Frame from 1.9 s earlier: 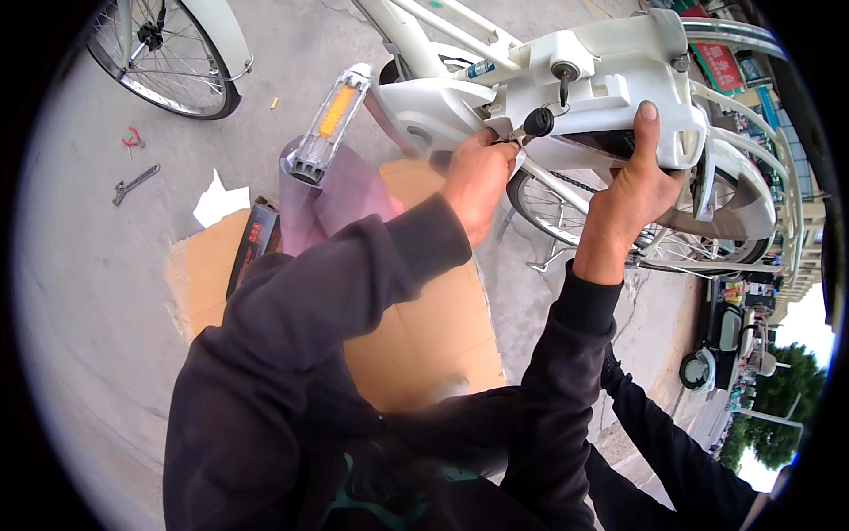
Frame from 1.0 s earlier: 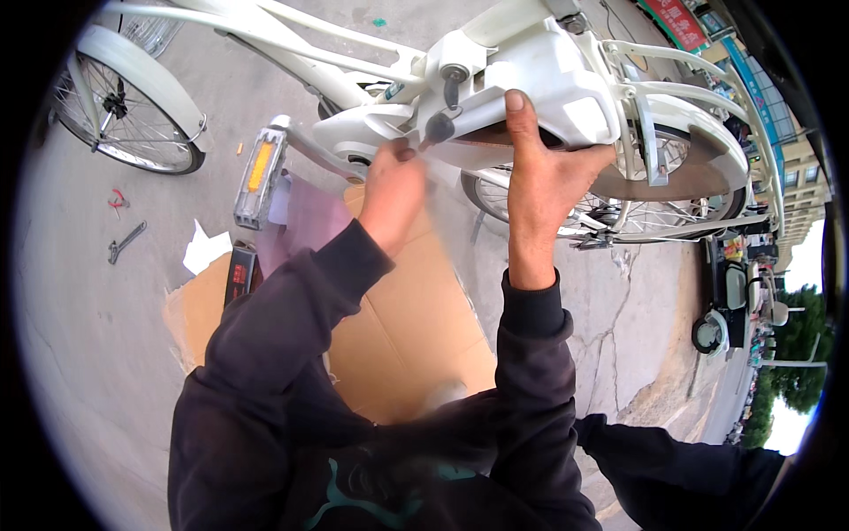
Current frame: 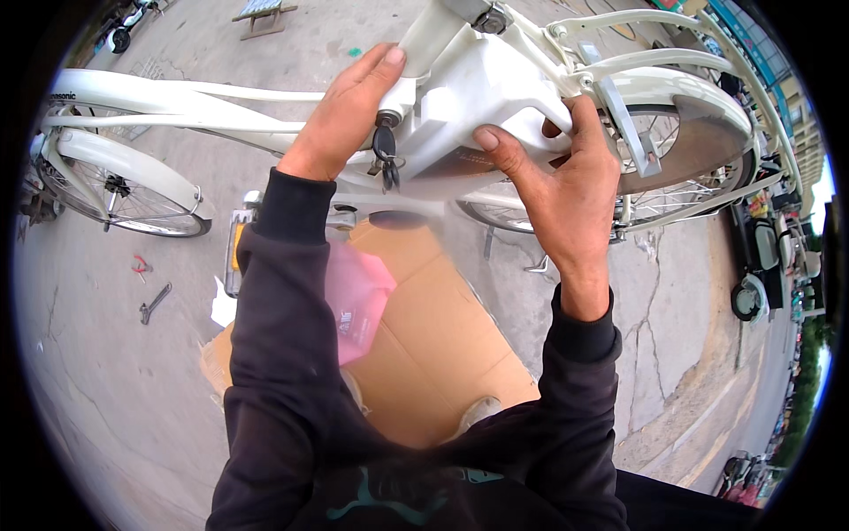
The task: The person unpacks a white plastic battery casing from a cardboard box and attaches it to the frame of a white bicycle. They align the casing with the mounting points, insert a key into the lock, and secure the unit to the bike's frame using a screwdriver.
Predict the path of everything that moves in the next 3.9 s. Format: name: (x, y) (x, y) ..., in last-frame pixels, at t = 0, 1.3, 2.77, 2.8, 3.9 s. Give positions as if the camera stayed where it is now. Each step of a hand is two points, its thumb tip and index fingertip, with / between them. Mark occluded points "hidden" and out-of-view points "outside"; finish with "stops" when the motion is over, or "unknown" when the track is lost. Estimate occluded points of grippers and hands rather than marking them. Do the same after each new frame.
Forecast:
white plastic battery casing: (475, 109) (497, 138) (497, 126) (495, 128) (466, 114)
left hand: (399, 46)/(418, 56) (444, 209)/(424, 165) (441, 209)/(427, 162) (442, 210)/(428, 162) (365, 49)/(356, 35)
right hand: (478, 139)/(542, 117) (590, 169)/(615, 138) (565, 156)/(587, 135) (568, 156)/(588, 132) (498, 138)/(536, 71)

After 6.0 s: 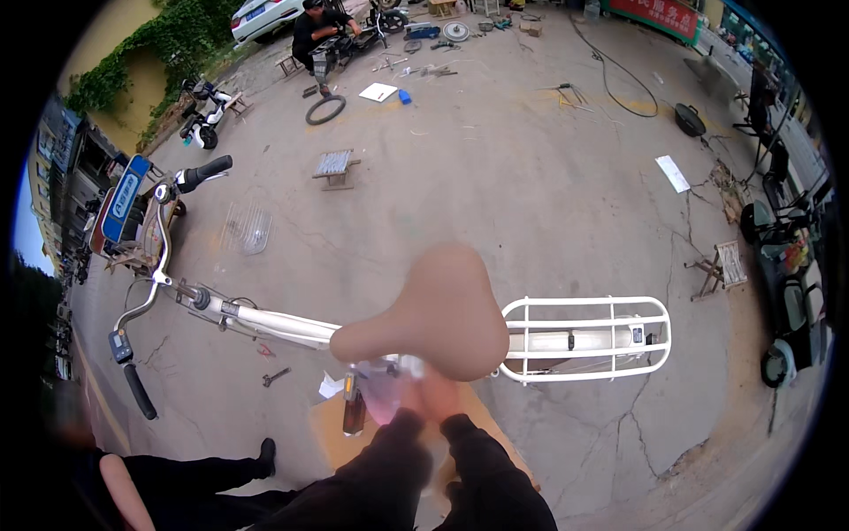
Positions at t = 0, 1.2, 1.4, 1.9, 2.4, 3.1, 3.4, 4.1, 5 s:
white plastic battery casing: (414, 366) (430, 356) (430, 352) (428, 358) (430, 360) stops
left hand: (405, 367)/(430, 366) (408, 362)/(422, 360) (412, 391)/(430, 387) (427, 411)/(447, 412) (424, 395)/(446, 393) (436, 411)/(457, 413) (436, 409)/(456, 411) (435, 407)/(455, 411) (435, 407)/(448, 405)
right hand: (425, 372)/(427, 355) (436, 372)/(438, 359) (429, 330)/(436, 346) (404, 333)/(430, 347) (410, 350)/(447, 348) (417, 351)/(445, 351) (417, 352)/(444, 350) (418, 352)/(445, 348) (410, 342)/(435, 344)

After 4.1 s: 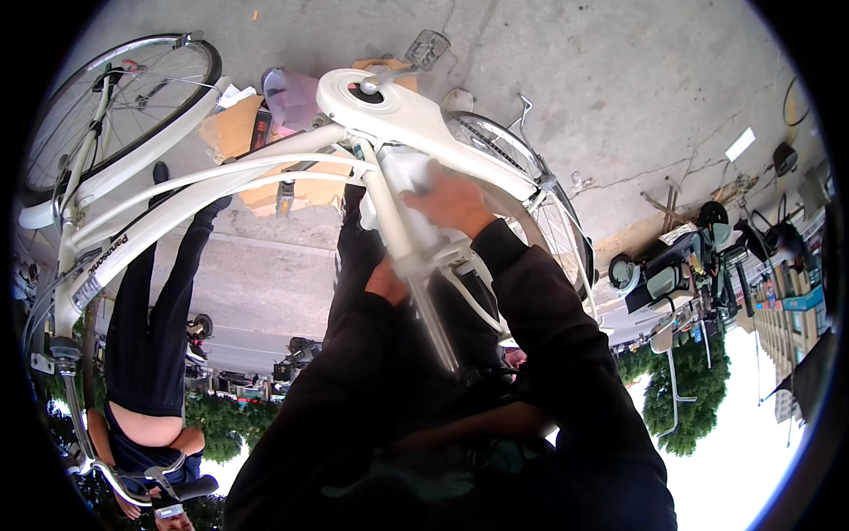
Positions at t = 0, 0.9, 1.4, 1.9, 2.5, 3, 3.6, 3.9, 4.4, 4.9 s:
white plastic battery casing: (411, 189) (415, 191) (423, 194) (424, 194) (423, 192) (410, 186) (413, 187) (421, 184) (422, 203) (405, 201)
left hand: (399, 249)/(415, 243) (397, 241)/(410, 234) (401, 241)/(414, 235) (394, 240)/(408, 234) (397, 241)/(407, 236) (402, 246)/(413, 242) (394, 236)/(414, 230) (394, 221)/(416, 216) (404, 210)/(423, 211) (386, 199)/(414, 193)
right hand: (404, 196)/(435, 170) (399, 189)/(425, 163) (463, 244)/(469, 239) (435, 265)/(454, 276) (437, 176)/(455, 164) (401, 197)/(430, 169) (406, 198)/(429, 169) (530, 290)/(538, 246) (524, 368)/(547, 362) (390, 224)/(422, 209)

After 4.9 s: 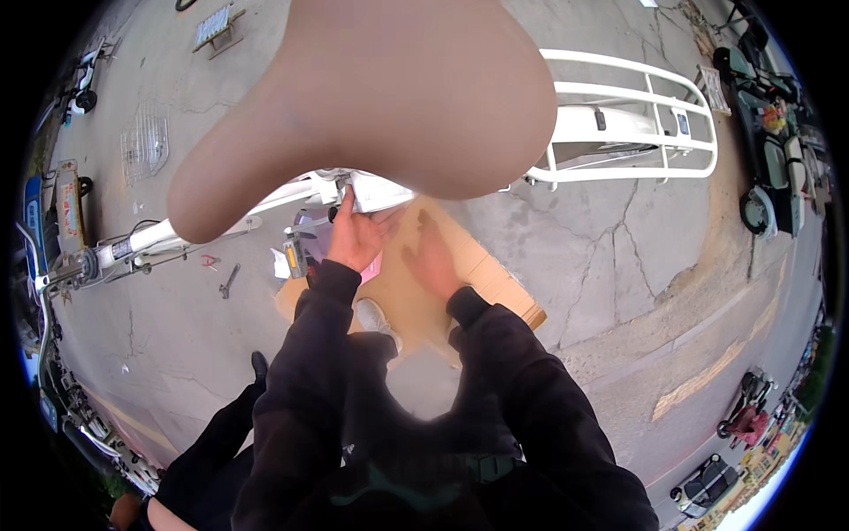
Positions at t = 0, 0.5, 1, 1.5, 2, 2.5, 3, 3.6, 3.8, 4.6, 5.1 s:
white plastic battery casing: (378, 192) (378, 173) (379, 172) (374, 186) (377, 185) (377, 181) (382, 173) (386, 182) (384, 182) (379, 178) (385, 165)
left hand: (347, 187)/(388, 189) (356, 196)/(397, 201) (335, 173)/(353, 151) (343, 177)/(356, 161) (342, 169)/(354, 160) (341, 177)/(351, 162) (340, 169)/(350, 159) (341, 171)/(352, 157) (346, 167)/(355, 154) (340, 176)/(350, 165) (343, 165)/(350, 136)
right hand: (406, 249)/(424, 214) (373, 204)/(378, 178) (363, 197)/(383, 166) (360, 200)/(378, 174) (360, 199)/(381, 171) (359, 200)/(381, 169) (369, 198)/(391, 163) (371, 198)/(388, 172) (372, 199)/(387, 178) (369, 197)/(383, 178) (372, 195)/(397, 163)

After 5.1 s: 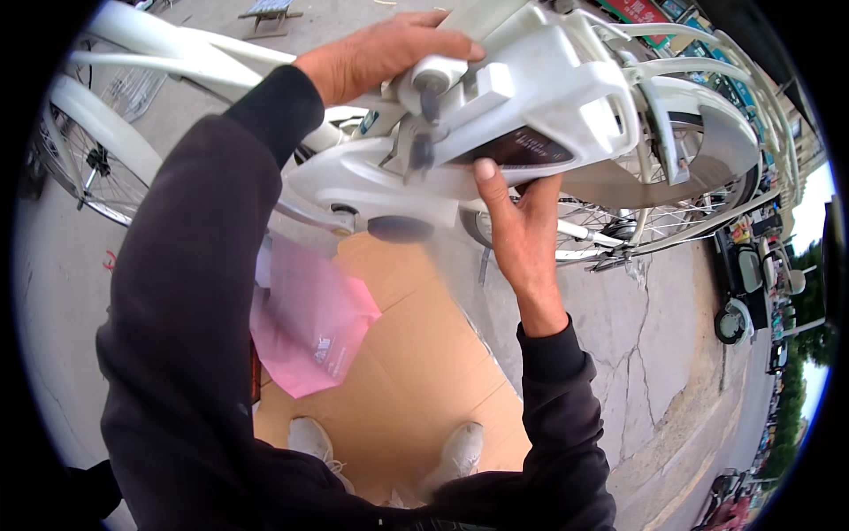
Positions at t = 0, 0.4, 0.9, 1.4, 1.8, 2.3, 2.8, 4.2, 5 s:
bunch of black-headed keys: (426, 130) (426, 130) (426, 130) (426, 130) (429, 110) (407, 102) (415, 86) (427, 130) (427, 130)
left hand: (481, 49)/(470, 54) (476, 48)/(471, 44) (477, 39)/(467, 40) (476, 29)/(435, 26) (446, 91)/(382, 112) (408, 98)/(380, 136) (410, 108)/(394, 113) (422, 135)/(397, 94) (370, 100)/(347, 44)
right hand: (471, 163)/(527, 132) (481, 161)/(613, 127) (490, 159)/(629, 102) (499, 147)/(623, 102) (497, 153)/(620, 109) (495, 149)/(604, 108) (505, 151)/(615, 105) (502, 161)/(613, 107) (522, 129)/(607, 92)

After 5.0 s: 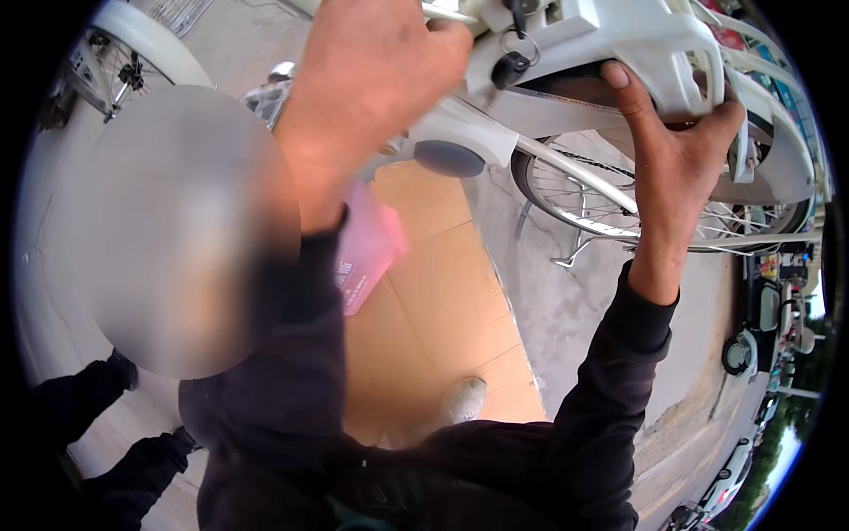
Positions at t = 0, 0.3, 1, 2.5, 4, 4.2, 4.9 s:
white plastic battery casing: (597, 56) (585, 70) (616, 84) (660, 81) (595, 62) (604, 64) (591, 58)
left hand: (445, 12)/outside (532, 138)/(489, 98) (548, 171)/(508, 97) (568, 180)/(522, 102) (525, 176)/(503, 85) (523, 178)/(504, 85) (523, 171)/(499, 91)
right hand: (605, 69)/(687, 64) (647, 70)/(708, 65) (725, 109)/(741, 91) (752, 131)/(739, 98) (715, 98)/(708, 81) (728, 106)/(724, 89) (700, 94)/(702, 68)

